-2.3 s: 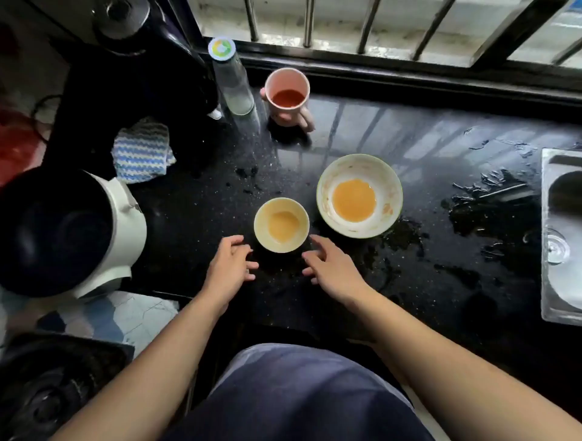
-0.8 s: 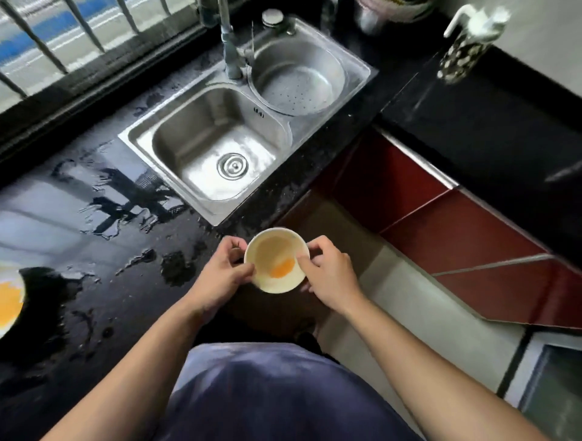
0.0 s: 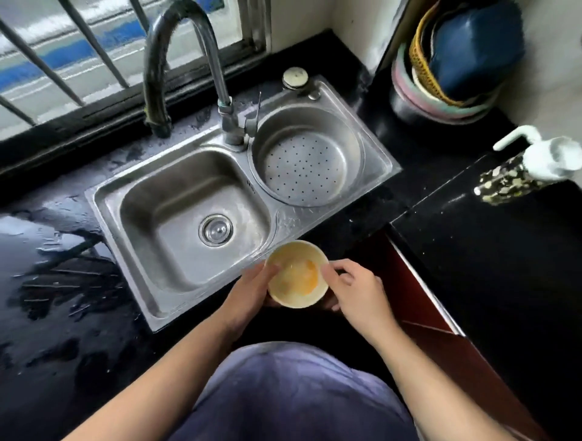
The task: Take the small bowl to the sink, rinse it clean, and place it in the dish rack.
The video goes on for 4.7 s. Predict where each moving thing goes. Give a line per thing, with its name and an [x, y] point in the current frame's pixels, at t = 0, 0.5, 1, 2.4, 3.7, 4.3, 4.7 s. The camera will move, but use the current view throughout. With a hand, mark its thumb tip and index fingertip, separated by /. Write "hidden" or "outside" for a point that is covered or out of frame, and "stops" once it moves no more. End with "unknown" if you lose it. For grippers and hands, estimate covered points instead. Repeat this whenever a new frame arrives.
small cream bowl: [297, 274] [229, 202] [209, 188] [193, 194] [188, 202] [185, 198] [195, 200]
left hand: [277, 261]/[290, 260] [211, 208]/[222, 211] [197, 200]/[205, 203] [188, 205]/[193, 209] [187, 213]/[180, 216] [187, 208]/[181, 212] [192, 218]/[195, 214]
right hand: [323, 265]/[320, 270] [262, 116]/[265, 127] [254, 123]/[253, 122] [202, 169]/[186, 173] [223, 190]/[213, 192] [201, 205]/[191, 219] [258, 135]/[251, 139]

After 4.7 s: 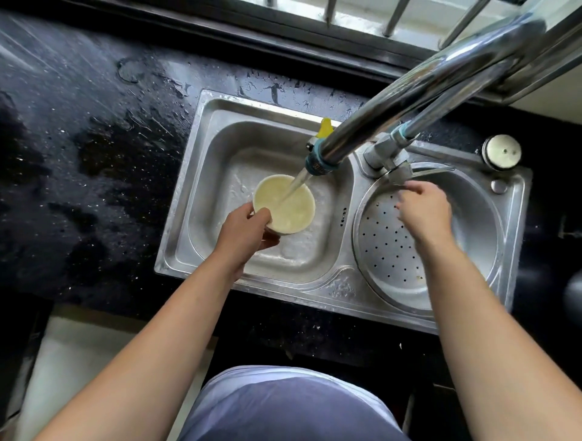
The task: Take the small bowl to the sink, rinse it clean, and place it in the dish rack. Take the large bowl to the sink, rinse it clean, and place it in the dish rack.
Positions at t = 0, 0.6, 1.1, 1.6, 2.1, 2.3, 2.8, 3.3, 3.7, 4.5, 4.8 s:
small cream bowl: [284, 204] [287, 211] [298, 200] [284, 198] [283, 229] [303, 232] [389, 225] [373, 221] [375, 223] stops
left hand: [265, 220]/[272, 213] [271, 230]/[274, 222] [300, 211]/[289, 186] [270, 213]/[282, 222] [270, 222]/[262, 209] [294, 226]/[288, 204] [339, 309]/[341, 281] [336, 312]/[339, 282] [327, 306]/[330, 282] outside outside
right hand: [405, 199]/[392, 191] [428, 174]/[448, 155] [309, 227]/[296, 208] [271, 224]/[266, 222] [302, 221]/[289, 221] [324, 234]/[308, 226] [393, 223]/[389, 224] [374, 219]/[366, 221] [373, 223]/[371, 224] [137, 377]/[150, 378] [108, 363]/[124, 359]

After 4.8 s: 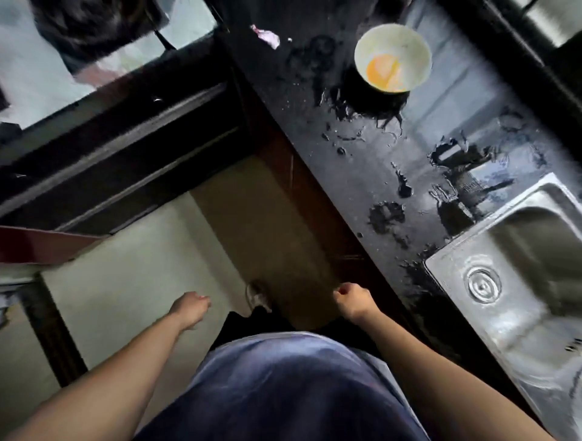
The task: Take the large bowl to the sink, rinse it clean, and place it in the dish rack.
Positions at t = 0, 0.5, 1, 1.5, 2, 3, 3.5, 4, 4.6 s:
large white bowl with green rim: [393, 59] [393, 59] [393, 59] [380, 69] [350, 214] [568, 397] outside outside outside
left hand: [209, 304]/[210, 310] [227, 164]/[231, 170] [323, 34]/[332, 33] [359, 45]/[370, 48] [340, 184]/[359, 183] [543, 375]/[569, 378] [558, 342]/[556, 320] [579, 345]/outside [577, 325]/[574, 306]
right hand: [334, 293]/[335, 297] [271, 157]/[269, 166] [366, 89]/[359, 92] [377, 97]/[384, 96] [331, 243]/[342, 243] outside outside outside outside

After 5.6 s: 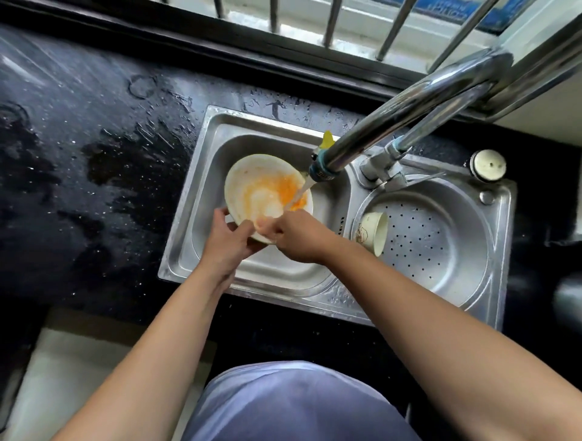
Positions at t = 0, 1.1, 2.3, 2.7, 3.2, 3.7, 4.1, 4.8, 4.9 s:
large white bowl with green rim: [268, 197] [269, 201] [283, 210] [283, 205] [277, 193] [279, 212] [282, 212] [281, 208] [288, 203]
left hand: [258, 223]/[243, 211] [261, 230]/[250, 207] [272, 239]/[258, 200] [273, 237]/[262, 202] [268, 235]/[257, 202] [270, 239]/[258, 207] [277, 236]/[262, 203] [262, 238]/[259, 203] [269, 232]/[269, 209]
right hand: [271, 229]/[274, 238] [269, 231]/[268, 244] [291, 212]/[287, 210] [274, 232]/[262, 200] [287, 224]/[290, 226] [285, 220]/[282, 215] [280, 220]/[276, 216] [293, 218]/[289, 212] [285, 228]/[276, 225]

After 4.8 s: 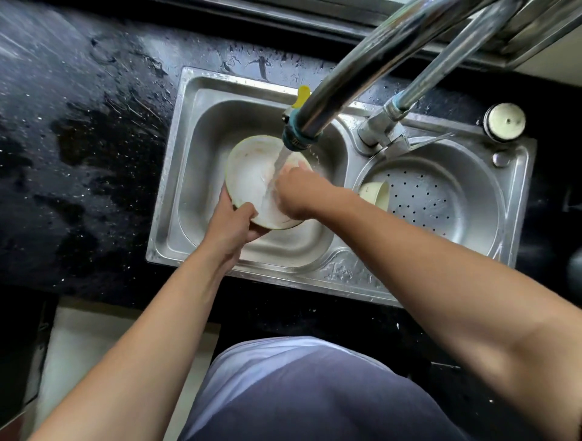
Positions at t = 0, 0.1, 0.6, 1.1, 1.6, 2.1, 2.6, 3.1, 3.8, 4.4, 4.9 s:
large white bowl with green rim: [270, 182] [277, 177] [291, 181] [263, 191] [276, 196] [278, 201] [303, 242] [447, 232] [412, 265] [399, 255] [397, 253]
left hand: [250, 216]/[245, 178] [257, 210]/[257, 184] [277, 210]/[289, 206] [229, 207]/[233, 159] [249, 218]/[253, 195] [265, 226]/[270, 240] [276, 263]/[281, 258] [410, 208]/[408, 205] [378, 254]/[379, 266] [368, 244]/[373, 254] [368, 244]/[371, 256]
right hand: [284, 192]/[279, 186] [274, 204]/[266, 202] [376, 185]/[357, 161] [426, 149]/[424, 145] [394, 182]/[413, 158] [315, 209]/[320, 150] [342, 215]/[332, 192] [480, 249]/[471, 237] [450, 266]/[440, 272] [423, 256]/[418, 248] [421, 256]/[415, 238]

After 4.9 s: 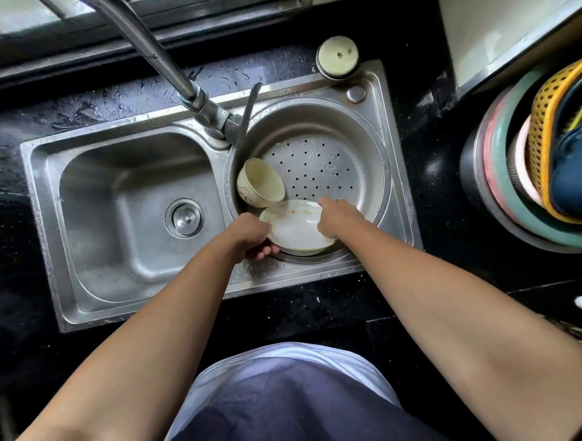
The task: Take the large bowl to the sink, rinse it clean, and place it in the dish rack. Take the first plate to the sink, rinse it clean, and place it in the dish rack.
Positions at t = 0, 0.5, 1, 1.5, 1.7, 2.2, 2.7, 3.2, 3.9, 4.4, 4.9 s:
left hand: [264, 231]/[271, 241] [268, 231]/[271, 240] [273, 223]/[274, 243] [271, 234]/[274, 246] [262, 232]/[265, 238] [236, 258]/[244, 256] [265, 406]/[262, 419] outside outside outside outside
right hand: [328, 219]/[322, 203] [327, 221]/[323, 210] [323, 222]/[326, 217] [321, 223]/[328, 211] [321, 221]/[332, 205] [327, 228]/[341, 207] outside outside outside outside outside

